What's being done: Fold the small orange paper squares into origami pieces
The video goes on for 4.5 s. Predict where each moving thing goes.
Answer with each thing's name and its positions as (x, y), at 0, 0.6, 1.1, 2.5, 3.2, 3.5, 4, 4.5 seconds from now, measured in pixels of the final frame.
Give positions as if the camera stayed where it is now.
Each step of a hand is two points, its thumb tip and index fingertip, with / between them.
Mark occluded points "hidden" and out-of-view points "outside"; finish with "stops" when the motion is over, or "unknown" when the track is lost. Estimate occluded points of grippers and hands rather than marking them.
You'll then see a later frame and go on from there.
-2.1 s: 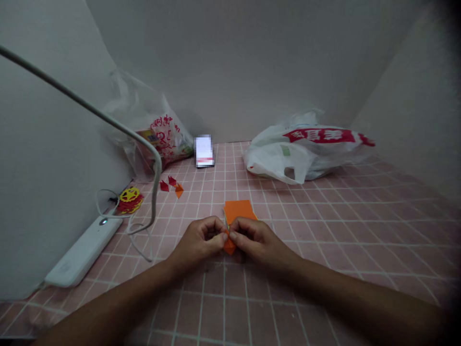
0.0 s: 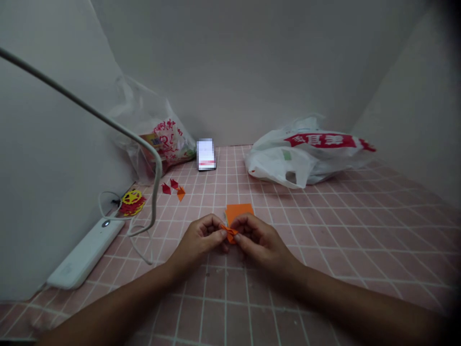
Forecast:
small folded orange paper: (230, 235) (230, 239) (229, 239) (229, 238) (233, 237) (232, 240) (232, 244) (234, 244)
left hand: (231, 232)/(226, 234) (228, 230)/(226, 239) (228, 231)/(227, 237) (228, 227)/(221, 237) (231, 235)/(228, 237) (233, 241)/(228, 239) (234, 244)/(227, 241) (234, 237)/(226, 241)
right hand: (232, 236)/(232, 232) (236, 239)/(231, 242) (236, 239)/(229, 245) (235, 244)/(232, 241) (232, 230)/(238, 241) (230, 237)/(236, 245) (231, 238)/(237, 246) (229, 234)/(235, 241)

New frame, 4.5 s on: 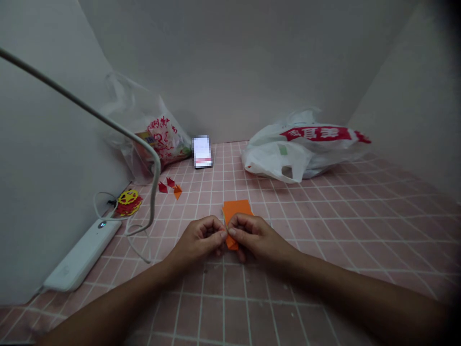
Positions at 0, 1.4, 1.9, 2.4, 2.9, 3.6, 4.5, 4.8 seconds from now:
small folded orange paper: (230, 240) (225, 234) (226, 231) (229, 227) (230, 229) (227, 244) (224, 241) (225, 239)
left hand: (231, 233)/(223, 238) (224, 226)/(223, 241) (222, 223)/(224, 238) (227, 233)/(225, 234) (229, 235)/(229, 233) (222, 247)/(225, 254) (219, 243)/(222, 250) (221, 239)/(229, 232)
right hand: (225, 231)/(232, 238) (226, 229)/(232, 235) (230, 235)/(231, 235) (231, 227)/(235, 230) (231, 227)/(234, 230) (237, 242)/(229, 246) (235, 240)/(222, 231) (236, 236)/(222, 227)

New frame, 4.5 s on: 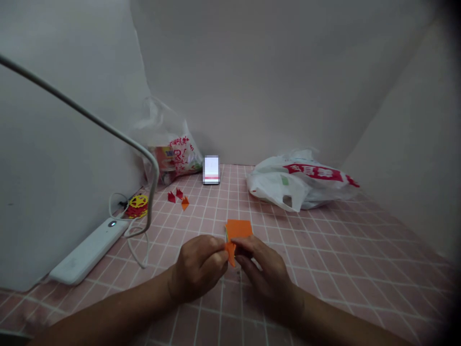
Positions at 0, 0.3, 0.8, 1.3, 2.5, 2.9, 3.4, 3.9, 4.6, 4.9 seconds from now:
small folded orange paper: (230, 254) (232, 252) (231, 253) (231, 254) (230, 251) (229, 248) (228, 244) (231, 246) stops
left hand: (225, 256)/(229, 262) (228, 253)/(236, 246) (228, 253)/(237, 246) (228, 253)/(235, 250) (228, 254)/(234, 253) (230, 255)/(230, 254) (229, 248)/(234, 249) (234, 252)/(238, 256) (231, 248)/(232, 246) (228, 247)/(229, 243)
right hand: (240, 255)/(231, 244) (241, 251)/(230, 241) (239, 250)/(230, 245) (238, 252)/(235, 253) (236, 252)/(237, 258) (231, 256)/(235, 255) (237, 251)/(232, 252) (238, 247)/(235, 255) stops

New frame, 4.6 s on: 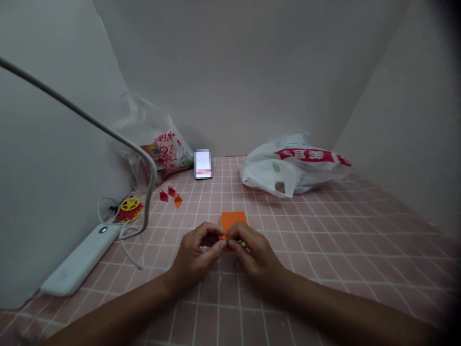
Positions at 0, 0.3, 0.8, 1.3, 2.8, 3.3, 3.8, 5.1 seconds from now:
small folded orange paper: (223, 238) (226, 240) (226, 243) (226, 243) (224, 252) (223, 250) (221, 244) (222, 246)
left hand: (223, 242)/(224, 240) (221, 240)/(221, 237) (225, 242)/(222, 236) (226, 244)/(224, 245) (226, 243)/(221, 243) (223, 238)/(219, 242) (221, 232)/(216, 239) (224, 235)/(219, 241)
right hand: (230, 241)/(229, 249) (231, 238)/(228, 249) (227, 240)/(225, 240) (228, 240)/(231, 246) (222, 247)/(228, 247) (223, 244)/(228, 246) (225, 235)/(229, 255) (223, 245)/(228, 256)

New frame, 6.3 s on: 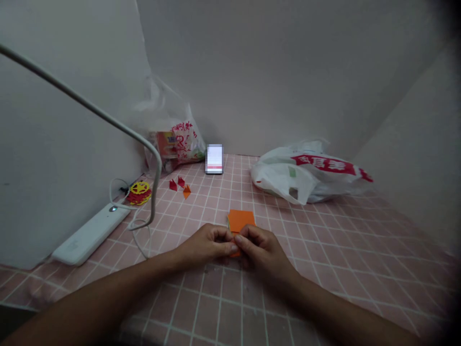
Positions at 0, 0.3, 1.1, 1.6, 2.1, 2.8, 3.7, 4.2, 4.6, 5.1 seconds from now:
small folded orange paper: (236, 248) (234, 249) (234, 238) (235, 234) (235, 231) (234, 242) (230, 243) (230, 242) (232, 240) (233, 235)
left hand: (242, 248)/(233, 251) (242, 251)/(231, 253) (240, 240)/(232, 247) (233, 231)/(229, 244) (234, 230)/(228, 238) (239, 243)/(229, 249) (234, 231)/(229, 241) (233, 231)/(227, 240) (232, 232)/(229, 239) (233, 234)/(227, 246)
right hand: (235, 234)/(242, 248) (233, 233)/(240, 252) (238, 230)/(242, 245) (239, 226)/(239, 245) (237, 221)/(238, 238) (232, 236)/(240, 248) (227, 241)/(234, 254) (229, 241)/(231, 250) (231, 239)/(235, 250) (235, 233)/(240, 249)

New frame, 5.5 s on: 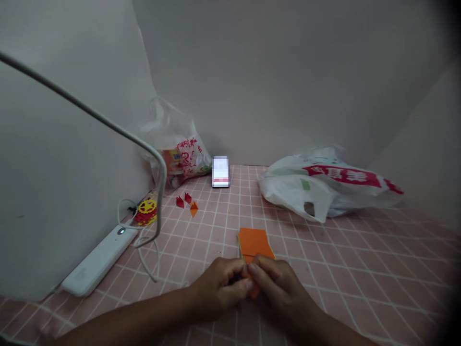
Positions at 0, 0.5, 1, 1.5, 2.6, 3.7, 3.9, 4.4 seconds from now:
small folded orange paper: (252, 284) (253, 287) (245, 275) (245, 269) (252, 274) (246, 257) stops
left hand: (256, 285)/(246, 292) (259, 285)/(245, 293) (246, 264)/(238, 278) (246, 262)/(243, 270) (252, 271)/(244, 282) (244, 258)/(243, 263) (245, 262)/(245, 267) (240, 259)/(245, 262)
right hand: (248, 264)/(257, 289) (248, 262)/(255, 290) (242, 272)/(252, 287) (242, 265)/(250, 284) (250, 255)/(255, 282) (252, 254)/(249, 269) (252, 254)/(252, 271) (246, 262)/(247, 264)

